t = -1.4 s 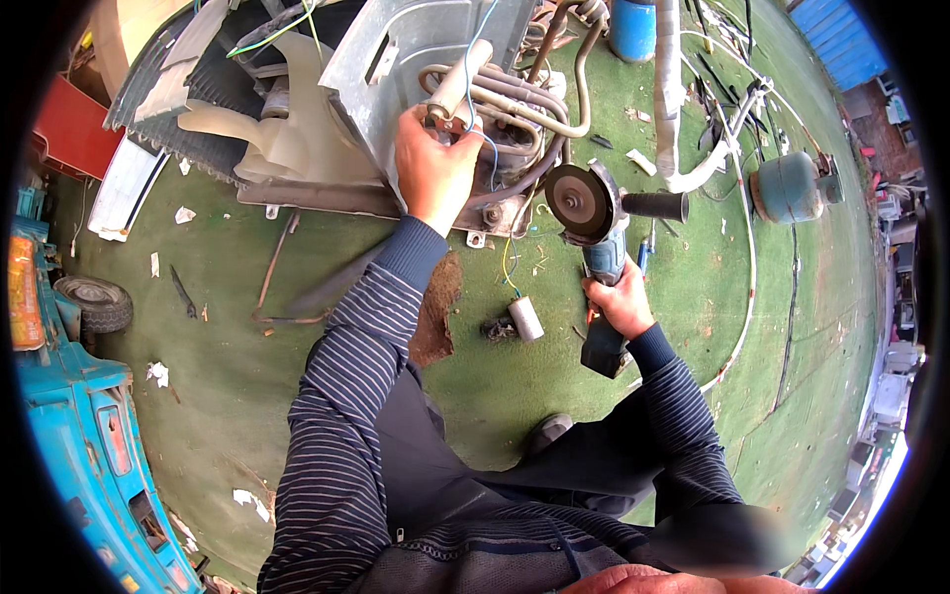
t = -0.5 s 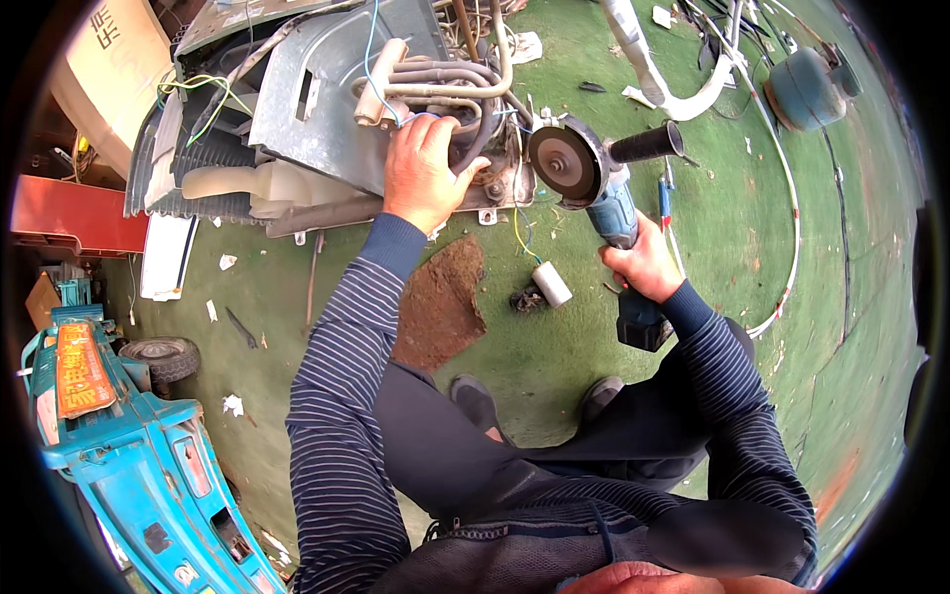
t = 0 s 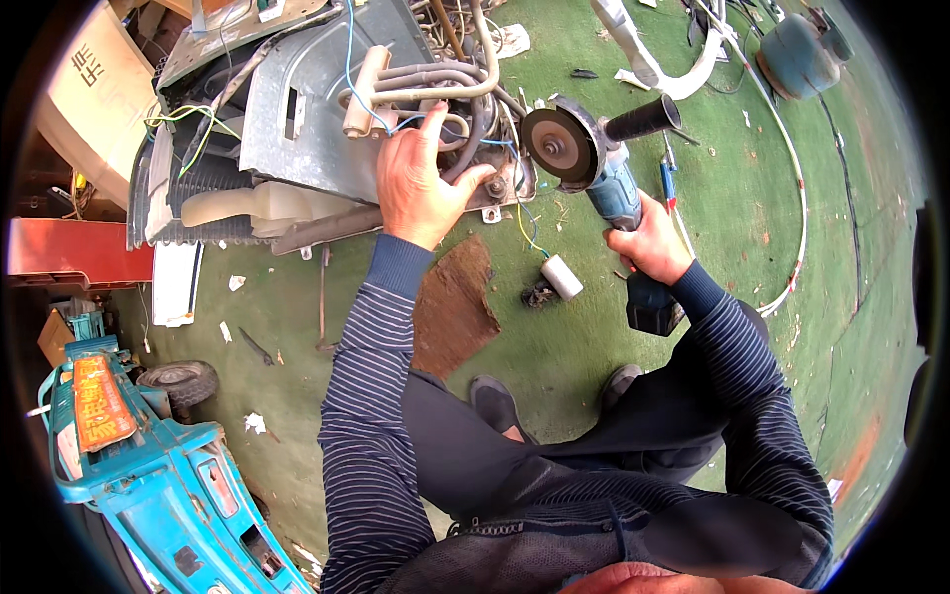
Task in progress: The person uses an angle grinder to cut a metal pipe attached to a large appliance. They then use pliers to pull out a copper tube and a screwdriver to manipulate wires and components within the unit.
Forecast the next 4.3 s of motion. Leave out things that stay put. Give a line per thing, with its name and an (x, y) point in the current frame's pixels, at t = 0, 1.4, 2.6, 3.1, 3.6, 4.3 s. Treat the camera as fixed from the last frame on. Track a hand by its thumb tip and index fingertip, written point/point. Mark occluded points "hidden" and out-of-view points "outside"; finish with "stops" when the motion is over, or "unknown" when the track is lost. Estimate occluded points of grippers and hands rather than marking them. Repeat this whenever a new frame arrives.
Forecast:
cordless angle grinder: (615, 196) (573, 171) (581, 166) (578, 169) stops
left hand: (486, 172)/(449, 119) (375, 156)/(381, 161) (434, 136)/(426, 132) (438, 133)/(421, 125) stops
right hand: (610, 236)/(609, 205) (580, 205)/(572, 174) (575, 199)/(565, 170) (571, 198)/(560, 171) stops

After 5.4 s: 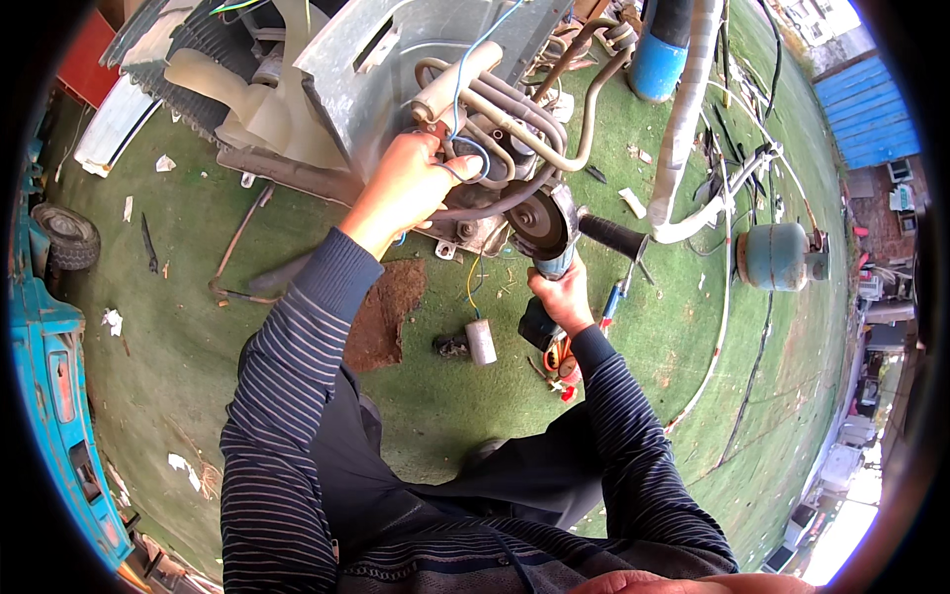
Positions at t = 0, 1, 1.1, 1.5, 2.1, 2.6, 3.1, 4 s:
cordless angle grinder: (552, 260) (548, 259) (549, 258) (549, 257) (558, 302) (589, 300) (675, 310) (637, 348)
bent copper tube: hidden hidden hidden hidden (429, 176) (395, 153) (391, 140) (405, 172)
left hand: (477, 164)/(468, 140) (477, 147)/(469, 127) (477, 146)/(470, 131) (466, 144)/(464, 148) (426, 130)/(430, 146) (403, 139)/(407, 147) (392, 147)/(394, 152) (404, 159)/(411, 163)
right hand: (530, 272)/(537, 244) (528, 273)/(536, 247) (528, 273)/(535, 247) (524, 274)/(532, 244) (534, 321)/(548, 304) (583, 310)/(570, 317) (653, 317)/(651, 318) (620, 351)/(624, 358)

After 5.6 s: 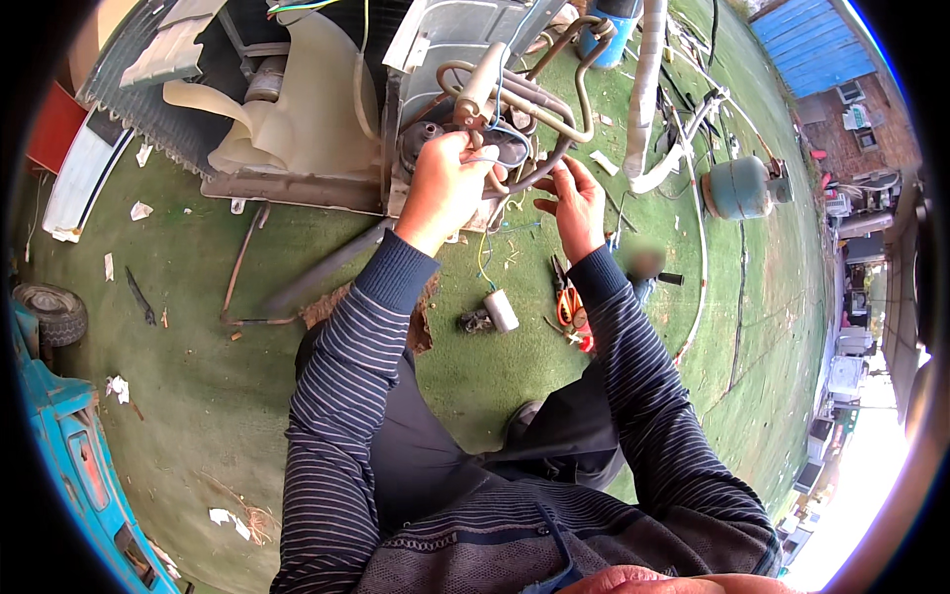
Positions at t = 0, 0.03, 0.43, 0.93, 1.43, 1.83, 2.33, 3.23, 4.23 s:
bent copper tube: (487, 166) (488, 165) (474, 166) (459, 166) (435, 115) (454, 128) (455, 131) (434, 136) (456, 68)
left hand: (496, 146)/(499, 153) (496, 142)/(499, 150) (478, 137)/(486, 140) (459, 134)/(468, 141) (437, 120)/(451, 115) (475, 136)/(476, 125) (482, 135)/(483, 129) (433, 179)/(443, 162) (431, 121)/(448, 95)
right hand: (557, 164)/(546, 157) (557, 163)/(546, 156) (566, 174)/(553, 176) (617, 120)/(613, 113) (524, 72)/(511, 80) (518, 70)/(513, 71) (519, 73)/(515, 77) (531, 51)/(540, 60) (597, 9)/(606, 19)

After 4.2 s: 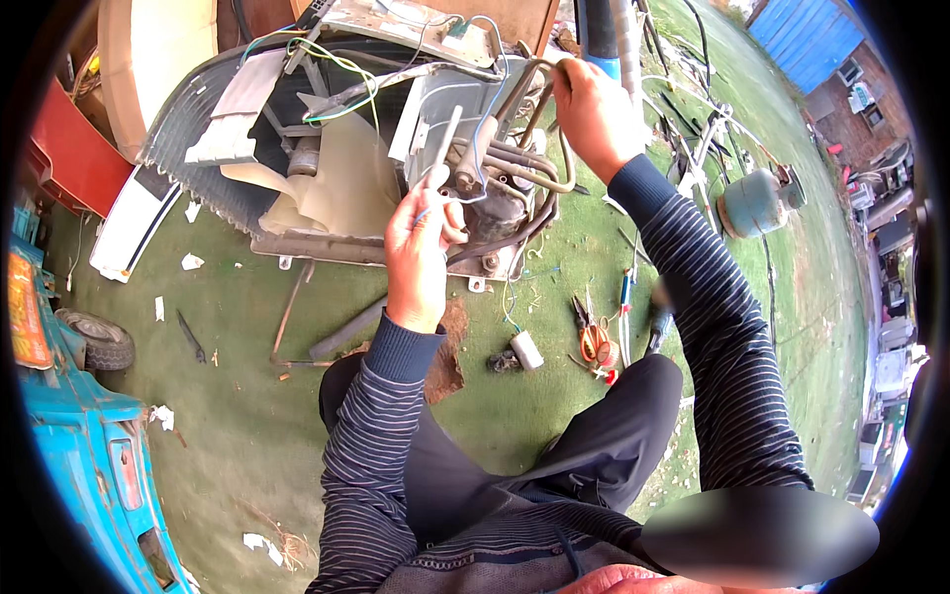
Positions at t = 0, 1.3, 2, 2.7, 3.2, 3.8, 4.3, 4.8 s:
bent copper tube: (445, 148) (530, 171) (507, 187) (493, 164) (445, 173) (411, 199) (220, 356) (231, 345)
left hand: (431, 194)/(444, 170) (532, 317)/(545, 278) (563, 315)/(576, 304) (611, 224)/(610, 203) (558, 207)/(558, 189) (543, 216)/(540, 195) (265, 365)/(256, 343) (257, 371)/(256, 369)
right hand: (556, 71)/(568, 77) (674, 225)/(673, 192) (624, 214)/(623, 203) (600, 120)/(597, 113) (519, 113)/(540, 137) (530, 82)/(545, 89) (570, 183)/(587, 209) (523, 299)/(531, 316)

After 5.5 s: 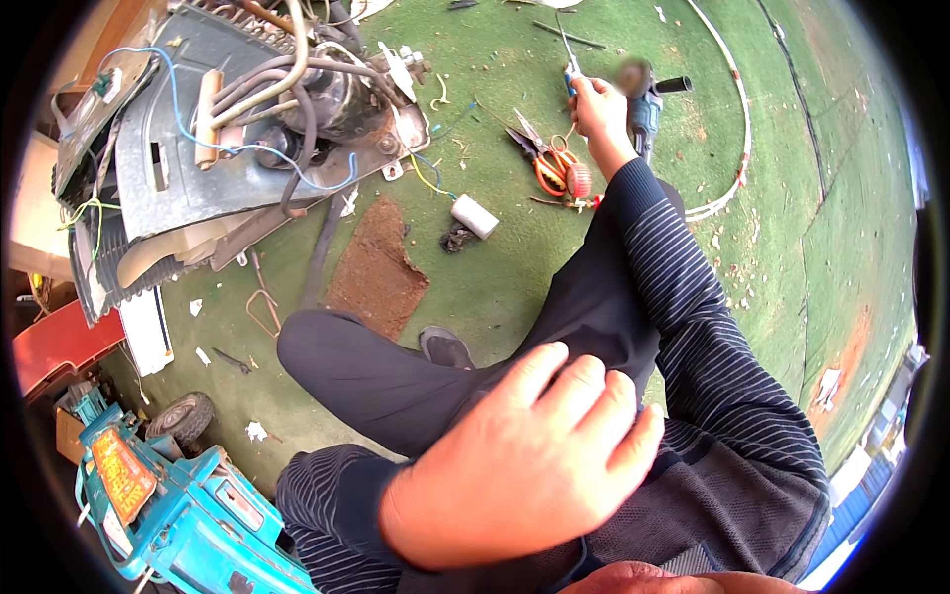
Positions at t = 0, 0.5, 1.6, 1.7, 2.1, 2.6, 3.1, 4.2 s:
yellow-handled pliers: (537, 156) (526, 141) (446, 152) (422, 145) (391, 115) (392, 105) (387, 96) (391, 110)
left hand: (612, 455)/(642, 413) (665, 419)/(663, 387) (234, 181)/(234, 167) (225, 163)/(239, 146) (220, 151)/(247, 118) (235, 122)/(242, 100) (259, 116)/(238, 95) (246, 104)/(238, 91)
right hand: (572, 74)/(568, 89) (529, 159)/(535, 161) (466, 158)/(465, 167) (446, 145)/(442, 150) (406, 115)/(412, 123) (396, 116)/(424, 117) (391, 114)/(393, 109) (395, 114)/(395, 89)

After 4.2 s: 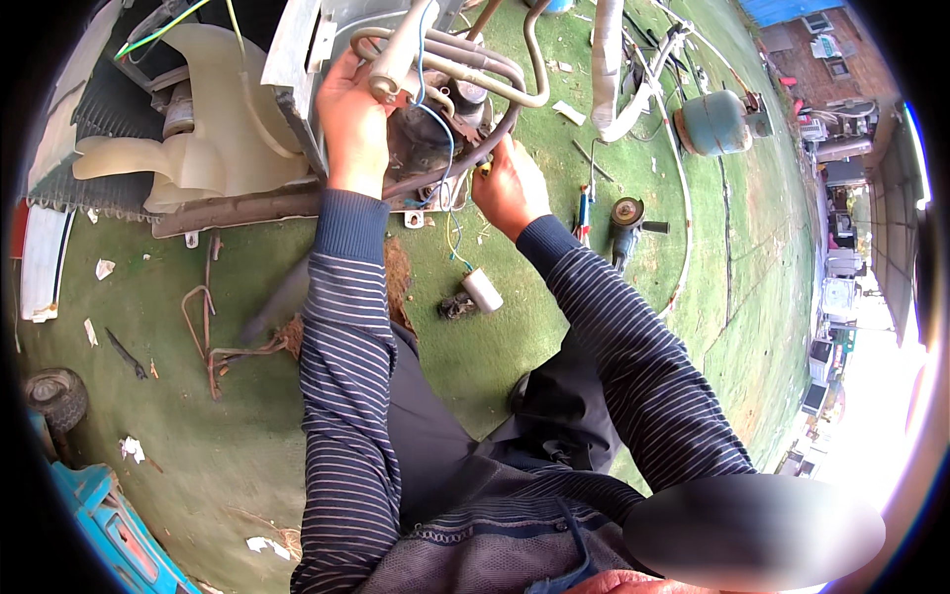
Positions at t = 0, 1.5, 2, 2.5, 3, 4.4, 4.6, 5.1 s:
yellow-handled pliers: (484, 163) (469, 206) (499, 194) (478, 209) (463, 175) (461, 151) (474, 181) (501, 167)
left hand: (381, 63)/(384, 44) (423, 40)/(409, 70) (447, 45)/(432, 68) (420, 59)/(401, 71) (411, 49)/(402, 47) (414, 32)/(404, 25) (425, 39)/(414, 35) (433, 35)/(436, 45)
right hand: (483, 169)/(495, 147) (470, 178)/(463, 205) (507, 185)/(487, 185) (467, 195)/(462, 200) (449, 197)/(451, 202) (440, 176)/(436, 185) (461, 171)/(449, 183) (492, 187)/(491, 188)

